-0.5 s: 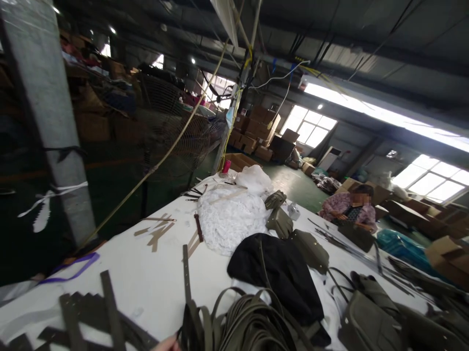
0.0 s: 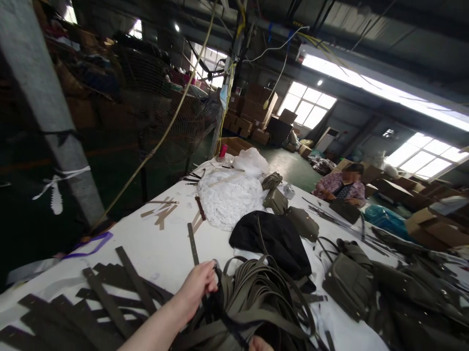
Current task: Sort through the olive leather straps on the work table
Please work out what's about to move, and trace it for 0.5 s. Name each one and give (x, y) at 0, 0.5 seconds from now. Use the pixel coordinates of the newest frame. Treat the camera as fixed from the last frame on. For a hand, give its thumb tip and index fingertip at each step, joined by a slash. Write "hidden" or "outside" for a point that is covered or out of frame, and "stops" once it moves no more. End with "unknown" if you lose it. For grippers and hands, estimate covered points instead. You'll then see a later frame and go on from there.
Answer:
bundle of olive leather straps: (249, 302) (259, 309)
black tie strip: (226, 318) outside
left hand: (216, 260)/(208, 278) (254, 344)/(254, 349)

